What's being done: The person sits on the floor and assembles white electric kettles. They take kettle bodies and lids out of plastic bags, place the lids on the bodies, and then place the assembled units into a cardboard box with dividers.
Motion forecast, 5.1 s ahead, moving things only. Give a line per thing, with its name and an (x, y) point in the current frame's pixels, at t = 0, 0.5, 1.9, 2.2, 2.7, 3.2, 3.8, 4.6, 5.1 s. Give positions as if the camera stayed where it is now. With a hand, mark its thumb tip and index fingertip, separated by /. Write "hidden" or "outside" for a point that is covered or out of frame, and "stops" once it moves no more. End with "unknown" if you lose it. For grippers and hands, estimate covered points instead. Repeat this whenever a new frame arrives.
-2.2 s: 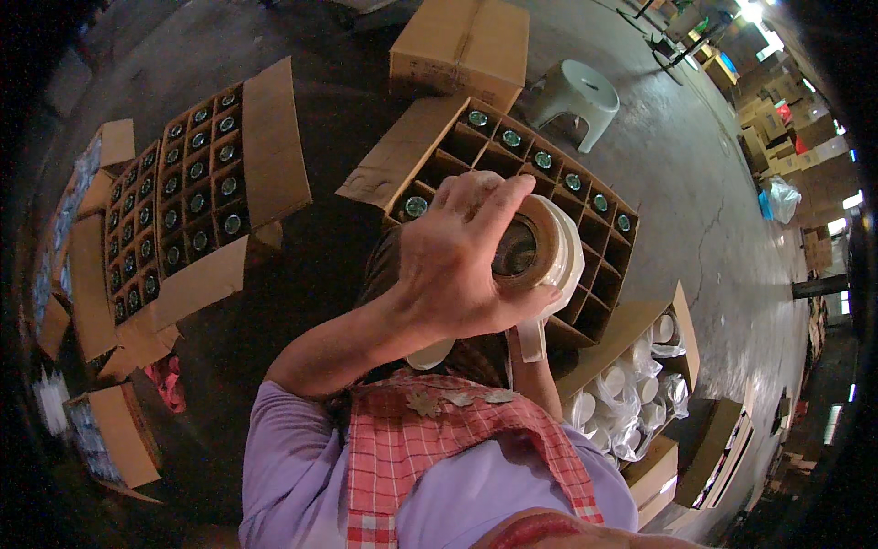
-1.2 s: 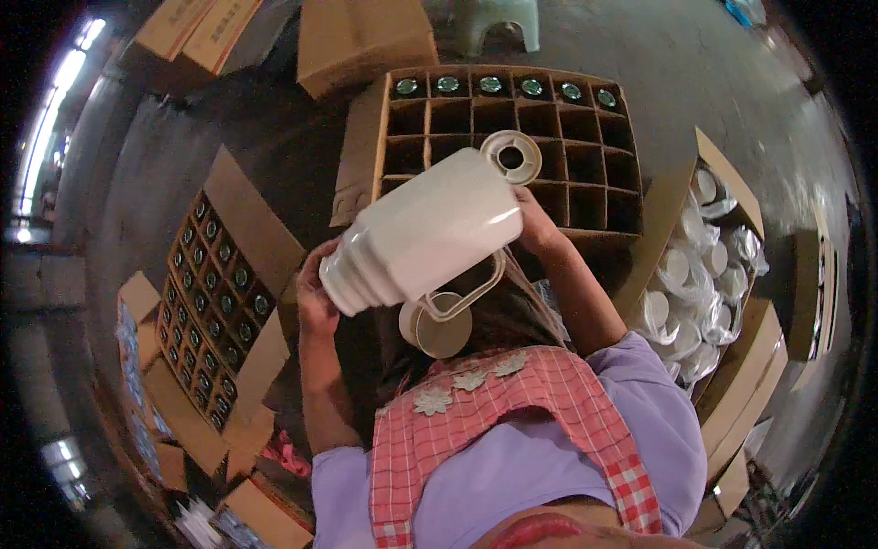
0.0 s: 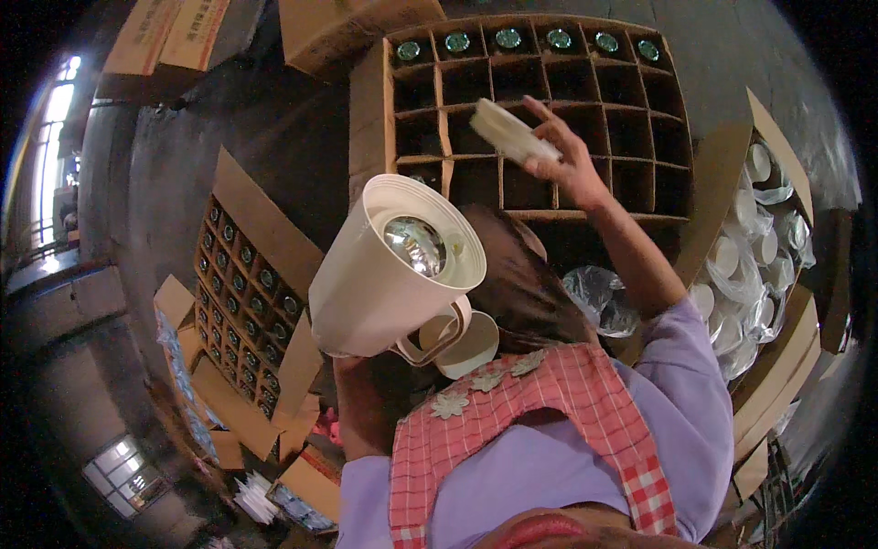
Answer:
white flask body with handle: (388, 274) (407, 256) (426, 235) (438, 233) (436, 251) (447, 239) (452, 226) (494, 270) (495, 224)
white round screw-on flask base: (513, 135) (475, 223) (507, 170) (529, 177) (531, 229) (547, 189) (570, 191) (607, 185) (578, 103)
left hand: (346, 330)/(358, 318) (357, 313)/(371, 300) (350, 282)/(355, 266) (354, 275)/(355, 256) (362, 272)/(379, 250) (358, 276)/(366, 252) (354, 275)/(359, 256) (384, 317)/(371, 286) (421, 342)/(427, 337)
right hand: (525, 173)/(529, 144) (521, 331)/(516, 227) (558, 208)/(529, 167) (568, 187)/(536, 156) (557, 238)/(537, 207) (568, 201)/(553, 182) (572, 208)/(560, 172) (573, 211)/(553, 173) (612, 106)/(563, 112)

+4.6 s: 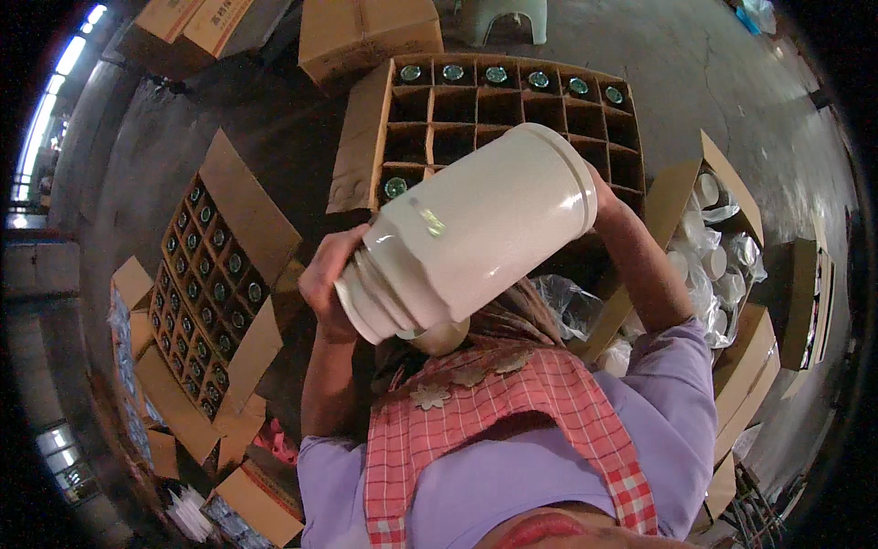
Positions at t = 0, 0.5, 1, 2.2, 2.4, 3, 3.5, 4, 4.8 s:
white flask body with handle: (473, 231) (477, 192) (413, 259) (349, 223) (380, 240) (437, 246) (437, 246) (437, 246) (682, 182)
white round screw-on flask base: (569, 167) (549, 109) (392, 187) (268, 154) (344, 175) (434, 174) (434, 174) (434, 174) hidden
white cup-shaped flask lid: (440, 336) (440, 336) (440, 336) (467, 297) (436, 317) (447, 341) (447, 341) hidden hidden
clear plastic bag: (565, 305) (565, 305) (565, 305) (565, 305) (565, 305) (535, 171) (418, 154) (433, 230) (673, 167)
left hand: (373, 258)/(366, 227) (413, 265)/(426, 246) (344, 259)/(337, 210) (316, 266)/(321, 247) (306, 252)/(317, 236) (380, 154)/(385, 152) (340, 194)/(338, 185) (390, 369)/(392, 361) (434, 322)/(440, 316)
right hand: (541, 188)/(525, 162) (575, 111)/(537, 118) (441, 135)/(426, 162) (512, 310)/(493, 269) (566, 298)/(569, 264) (431, 125)/(426, 120) (498, 159)/(493, 159) (506, 351)/(496, 343) (708, 226)/(706, 215)

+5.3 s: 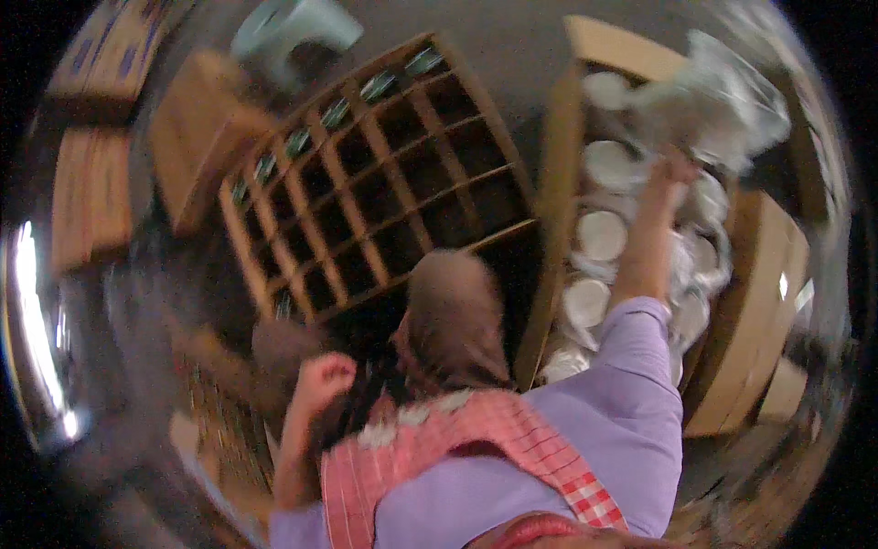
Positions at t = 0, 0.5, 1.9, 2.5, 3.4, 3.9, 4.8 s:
white flask body with blue logo: hidden hidden (722, 144) (250, 343) (275, 365) (287, 384) (224, 352)
white round screw-on flask base: hidden hidden hidden (152, 380) (189, 411) (197, 401) (160, 374)
clear plastic bag: hidden hidden (736, 144) (246, 389) (306, 256) hidden hidden
left hand: (347, 378)/(350, 368) (348, 365)/(349, 356) (327, 255)/(340, 249) (251, 350)/(262, 313) (284, 414)/(263, 356) (318, 423)/(275, 370) (229, 416)/(221, 394)
right hand: (674, 158)/(674, 154) (683, 168)/(676, 154) (673, 130)/(666, 116) (338, 510)/(340, 503) (358, 250)/(347, 213) (265, 358)/(247, 330) (197, 323)/(202, 301)

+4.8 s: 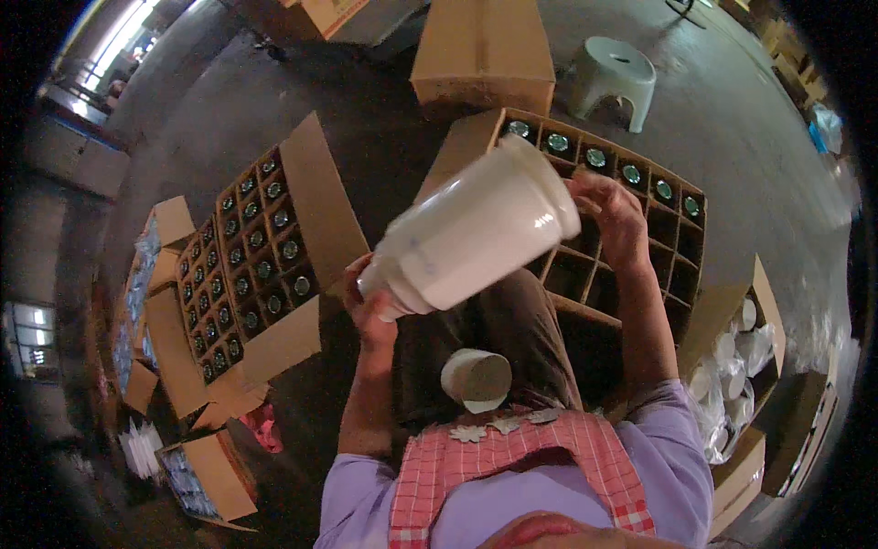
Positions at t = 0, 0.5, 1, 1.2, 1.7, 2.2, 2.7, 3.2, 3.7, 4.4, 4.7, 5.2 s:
white flask body with blue logo: (466, 231) (463, 226) (374, 252) (378, 262) (369, 256) (423, 299) (448, 297) (458, 286) (582, 296) (555, 292) (500, 302) (453, 289)
white round screw-on flask base: (545, 183) (551, 178) (585, 226) (594, 232) (594, 232) (594, 232) (594, 232) (594, 232) (594, 232) (594, 232) (594, 232) (586, 228)
silver glass vacuum liner: (477, 238) (477, 238) (477, 238) (474, 245) (536, 212) (538, 381) (541, 340) (546, 302) (523, 305) (466, 262) (487, 269) (504, 274)
left hand: (382, 288)/(376, 254) (382, 256)/(377, 234) (312, 288)/(317, 275) (309, 301)/(316, 288) (290, 288)/(307, 268) (343, 266)/(372, 238) (371, 261)/(399, 244) (371, 262)/(397, 249) (548, 353)/(511, 223) (497, 290)/(469, 221) (384, 307)/(394, 259) (360, 304)/(381, 275)
right hand: (597, 205)/(570, 188) (563, 191)/(565, 191) (543, 252)/(544, 234) (484, 264)/(474, 240) (583, 184)/(554, 134) (515, 268)/(522, 244) (532, 187)/(527, 178) (541, 338)/(556, 285) (610, 283)/(591, 257) (611, 302)/(599, 280) (549, 328)/(550, 302) (577, 254)/(584, 237)

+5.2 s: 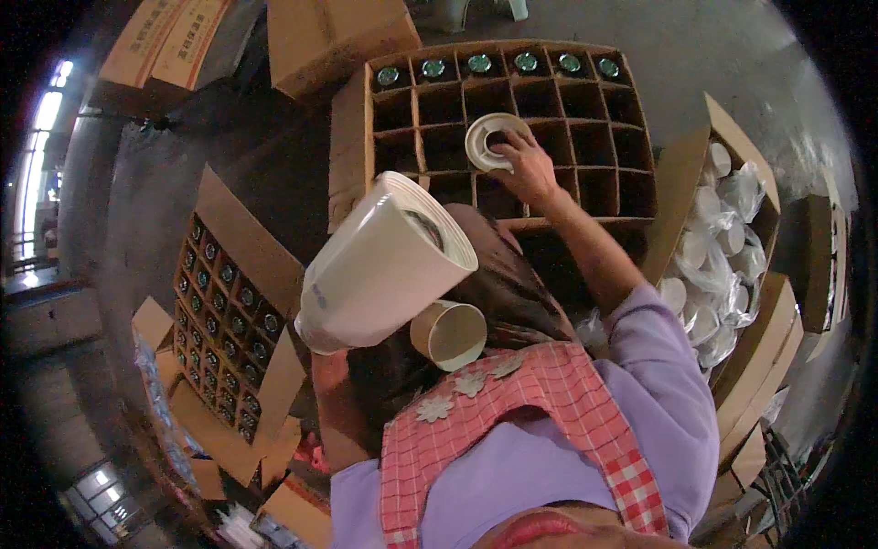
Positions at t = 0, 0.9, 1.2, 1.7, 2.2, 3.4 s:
white flask body with blue logo: (384, 268) (387, 255) (397, 248) (407, 234) (404, 231) (406, 241)
white round screw-on flask base: (497, 141) (448, 191) (453, 200) (458, 161) (462, 148) (482, 202)
left hand: (303, 329)/(316, 288) (317, 306)/(331, 268) (329, 295)/(346, 258) (341, 284)/(350, 260) (340, 280)/(324, 267) (339, 284)/(328, 266)
right hand: (499, 171)/(499, 151) (504, 257)/(487, 203) (509, 278)/(492, 216) (488, 193)/(486, 172) (490, 186)/(476, 161) (526, 221)/(499, 209)

